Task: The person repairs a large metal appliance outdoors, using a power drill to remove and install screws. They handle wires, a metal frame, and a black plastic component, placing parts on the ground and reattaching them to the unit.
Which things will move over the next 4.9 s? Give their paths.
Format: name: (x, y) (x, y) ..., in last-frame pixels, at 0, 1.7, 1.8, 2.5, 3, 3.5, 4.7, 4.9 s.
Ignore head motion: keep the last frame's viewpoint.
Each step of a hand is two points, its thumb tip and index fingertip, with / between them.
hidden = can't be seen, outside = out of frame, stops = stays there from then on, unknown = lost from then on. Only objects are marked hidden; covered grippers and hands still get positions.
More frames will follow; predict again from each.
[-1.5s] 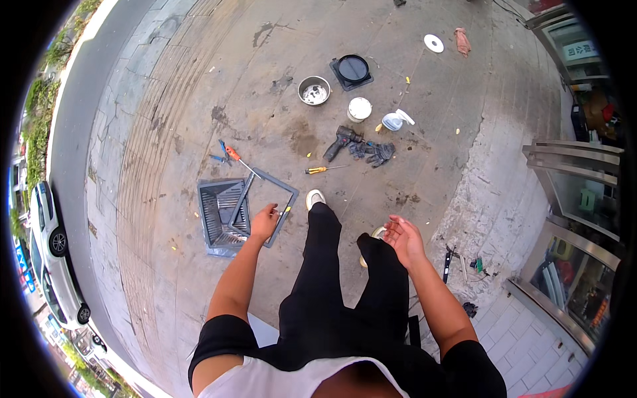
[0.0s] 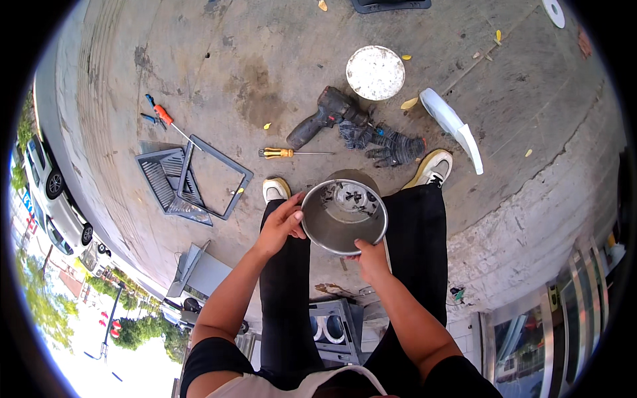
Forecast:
round metal bowl: (344, 214) (295, 354) (289, 361) (262, 368) (239, 355) (226, 336) (263, 347) (265, 340)
cordless power drill: (328, 111) (198, 312) (201, 316) (302, 373) (300, 373) (255, 371) (224, 347) (229, 340)
dark gray work glove: (370, 137) (211, 306) (214, 310) (310, 362) (309, 363) (264, 362) (235, 341) (239, 335)
left hand: (300, 212)/(305, 197) (224, 310)/(223, 302) (227, 317)/(226, 310) (311, 368)/(315, 368) (306, 370)/(310, 368) (261, 368)/(262, 366) (231, 349)/(231, 344) (234, 342)/(235, 338)
right hand: (355, 239)/(358, 230) (339, 336)/(344, 322) (333, 343)/(337, 331) (283, 379)/(282, 371) (250, 368)/(249, 361) (235, 347)/(234, 342) (270, 348)/(271, 345) (271, 340)/(271, 337)

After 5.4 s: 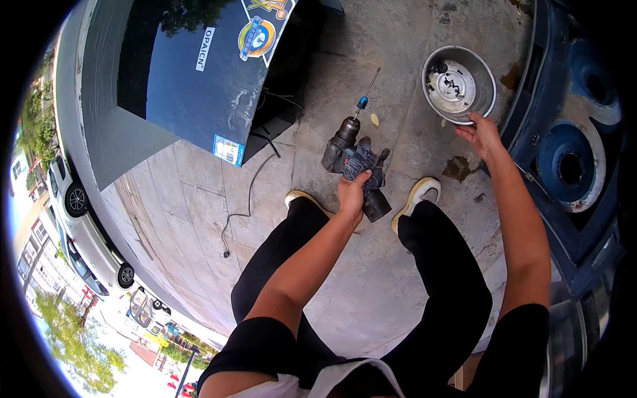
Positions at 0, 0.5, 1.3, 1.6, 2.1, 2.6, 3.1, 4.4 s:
round metal bowl: (459, 86) (457, 69) stops
cordless power drill: (346, 159) (360, 122) (367, 122) (369, 123) (385, 114) stops
dark gray work glove: (365, 162) (376, 128) (338, 175) stops
left hand: (367, 173)/(365, 168) (381, 138)/(375, 139) (331, 169)/(330, 154) (355, 136)/(354, 125) (248, 126)/(225, 86) (222, 143)/(223, 104) (219, 147)/(215, 111) (214, 150)/(209, 116)
right hand: (469, 112)/(460, 112) (473, 88)/(468, 91) (384, 157)/(385, 126) (392, 144)/(389, 111) (364, 88)/(361, 75) (335, 117)/(337, 108) (294, 43)/(284, 42) (254, 37)/(251, 29)

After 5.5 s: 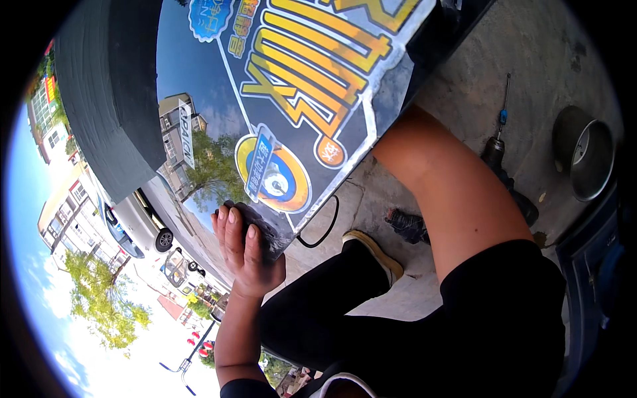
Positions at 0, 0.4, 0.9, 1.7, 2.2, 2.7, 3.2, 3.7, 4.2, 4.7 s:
red-sleeved wire bundle: hidden hidden hidden (398, 125) (362, 131) (349, 172) hidden hidden hidden hidden
left hand: (266, 241)/(253, 223) (262, 242)/(251, 222) (265, 244)/(252, 218) (377, 244)/(387, 218) (370, 183)/(366, 183) (349, 201)/(347, 191) (263, 267)/(233, 255) (246, 247)/(222, 208) (235, 246)/(213, 210) (237, 248)/(212, 211)
right hand: (272, 57)/(262, 53) (293, 78)/(286, 76) (329, 87)/(327, 82) (418, 108)/(404, 100) (387, 176)/(382, 171) (342, 183)/(342, 180) (341, 87)/(337, 90) (273, 85)/(264, 77) (249, 97)/(242, 89) (240, 94)/(234, 86)

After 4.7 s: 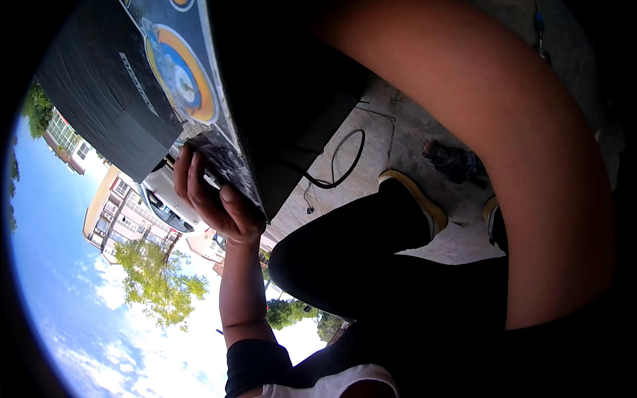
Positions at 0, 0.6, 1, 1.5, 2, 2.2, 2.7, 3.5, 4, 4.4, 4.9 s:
white ribbon cable with connector: hidden hidden hidden hidden (278, 98) (273, 97) (273, 107) (258, 94) (260, 86) (260, 92) (265, 118)
left hand: (221, 191)/(192, 153) (222, 188)/(193, 154) (303, 168)/(300, 145) (272, 157)/(268, 147) (267, 139)/(258, 124) (266, 142)/(257, 127) (282, 157)/(269, 141) (282, 135)/(277, 126) (285, 159)/(281, 137) (262, 196)/(260, 168) (261, 182)/(258, 165)
right hand: (221, 31)/(216, 28) (223, 43)/(218, 41) (229, 51)/(224, 50) (233, 56)/(227, 55) (235, 56)/(230, 55) (236, 57)/(231, 56) (236, 56)/(230, 56) (238, 50)/(233, 51) (243, 40)/(236, 44) (254, 40)/(247, 32) (262, 65)/(259, 53)

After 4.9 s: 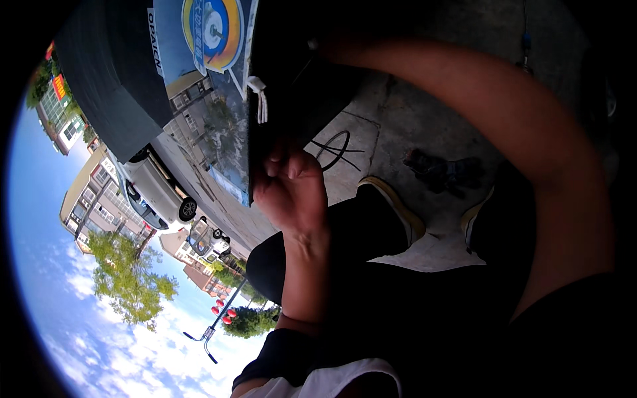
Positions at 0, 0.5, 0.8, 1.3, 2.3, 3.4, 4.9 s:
white ribbon cable with connector: (260, 99) (249, 116) (247, 136) (285, 118) hidden hidden hidden
left hand: (246, 160)/(246, 142) (247, 170)/(244, 181) (254, 171)/(252, 187) (252, 172)/(253, 170) (213, 149)/(192, 109) (207, 140)/(190, 100) (214, 139)/(198, 100)
right hand: (265, 50)/(263, 40) (261, 48)/(260, 31) (264, 86)/(250, 68) (249, 113)/(247, 102) (306, 142)/(308, 140) (295, 114)/(295, 133) (364, 116)/(371, 162)

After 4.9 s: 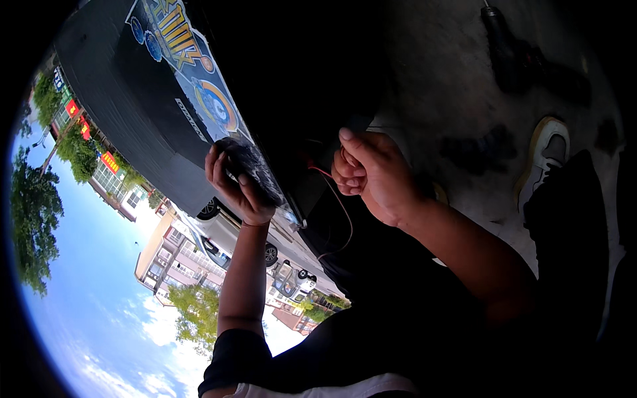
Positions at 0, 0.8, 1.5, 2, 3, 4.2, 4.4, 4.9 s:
red-sleeved wire bundle: (314, 166) (327, 147) (337, 134) (350, 153) (334, 161) (308, 137) stops
left hand: (240, 177)/(221, 151) (258, 171)/(241, 146) (260, 169)/(244, 146) (259, 169)/(242, 146) (263, 173)/(244, 148) (246, 181)/(230, 159) (244, 182)/(228, 159) (240, 183)/(225, 160)
right hand: (337, 125)/(359, 161) (334, 133)/(319, 128) (381, 143)/(390, 131) (425, 156)/(402, 141) (338, 163)/(351, 163) (261, 28)/(250, 45) (260, 21)/(246, 40) (259, 13)/(247, 33)

